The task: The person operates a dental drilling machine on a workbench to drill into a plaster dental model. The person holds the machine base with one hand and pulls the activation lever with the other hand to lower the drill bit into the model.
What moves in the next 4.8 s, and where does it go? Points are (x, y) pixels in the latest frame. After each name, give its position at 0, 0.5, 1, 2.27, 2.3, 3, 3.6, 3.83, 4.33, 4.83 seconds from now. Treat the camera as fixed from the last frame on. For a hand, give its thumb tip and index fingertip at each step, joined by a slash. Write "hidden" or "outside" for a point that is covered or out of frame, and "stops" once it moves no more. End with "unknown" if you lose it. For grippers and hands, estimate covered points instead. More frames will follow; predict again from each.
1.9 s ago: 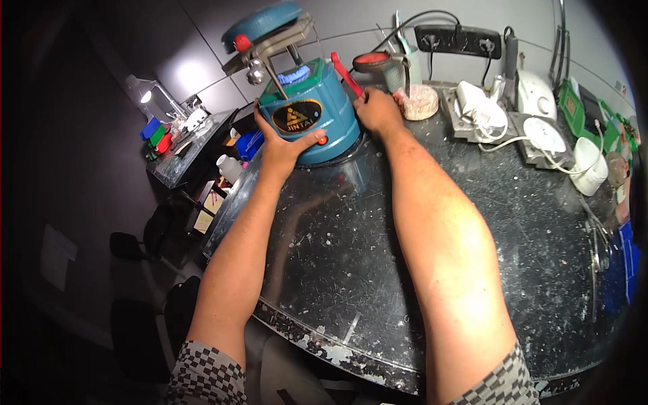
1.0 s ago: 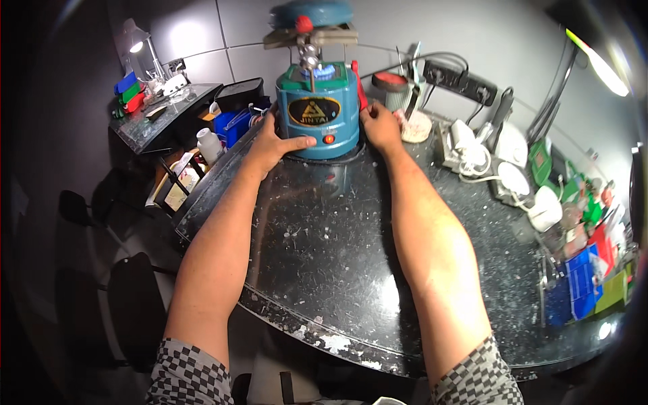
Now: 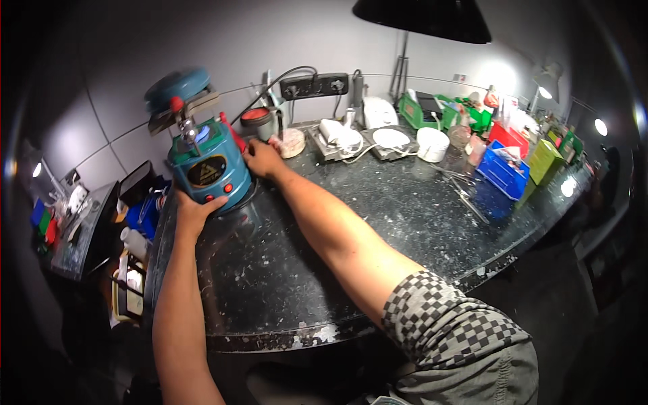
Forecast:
blue Jintai dental machine: (206, 162) (211, 161) (210, 164) (215, 160) (218, 157) (213, 159) stops

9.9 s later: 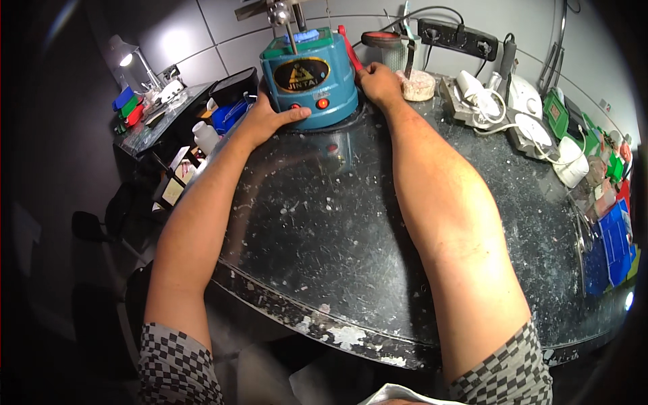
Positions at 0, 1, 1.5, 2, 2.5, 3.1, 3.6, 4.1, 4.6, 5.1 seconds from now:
left hand: (306, 112)/(275, 75) (116, 298)/(81, 131) (297, 238)/(340, 151) unknown
right hand: (359, 70)/(365, 75) (354, 73)/(360, 73) (355, 76)/(364, 73) (360, 75)/(368, 73) (363, 75)/(365, 77) (354, 81)/(361, 80) (360, 81)/(363, 78) (351, 79)/(356, 78) stops

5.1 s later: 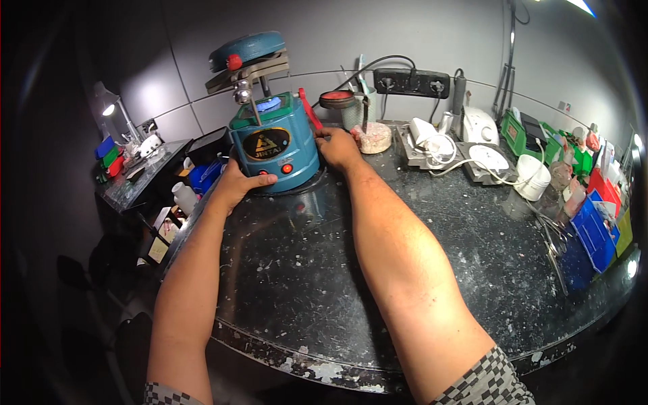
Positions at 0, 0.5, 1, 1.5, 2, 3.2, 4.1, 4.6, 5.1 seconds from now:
right hand: (317, 140)/(315, 136) (319, 141)/(322, 133) (321, 138)/(331, 129) (318, 137)/(325, 130) (321, 137)/(326, 131) stops

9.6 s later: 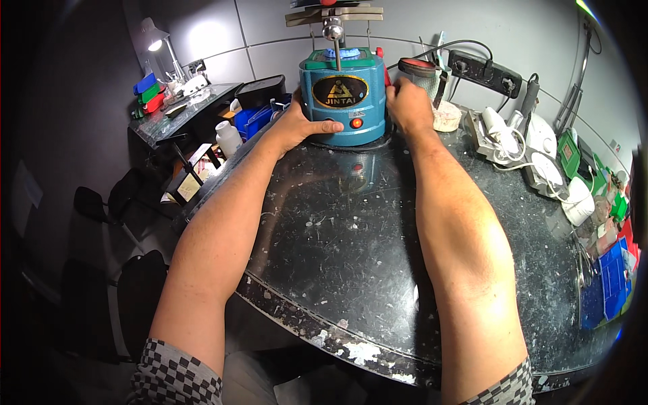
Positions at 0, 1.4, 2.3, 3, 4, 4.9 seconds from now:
blue Jintai dental machine: (342, 86) (345, 88) (340, 85) (329, 90) (327, 90) (334, 90)
right hand: (394, 87)/(400, 87) (381, 54)/(366, 50) (386, 78)/(390, 86) (379, 86)/(378, 86) (391, 86)/(381, 94) (390, 88)/(379, 96)

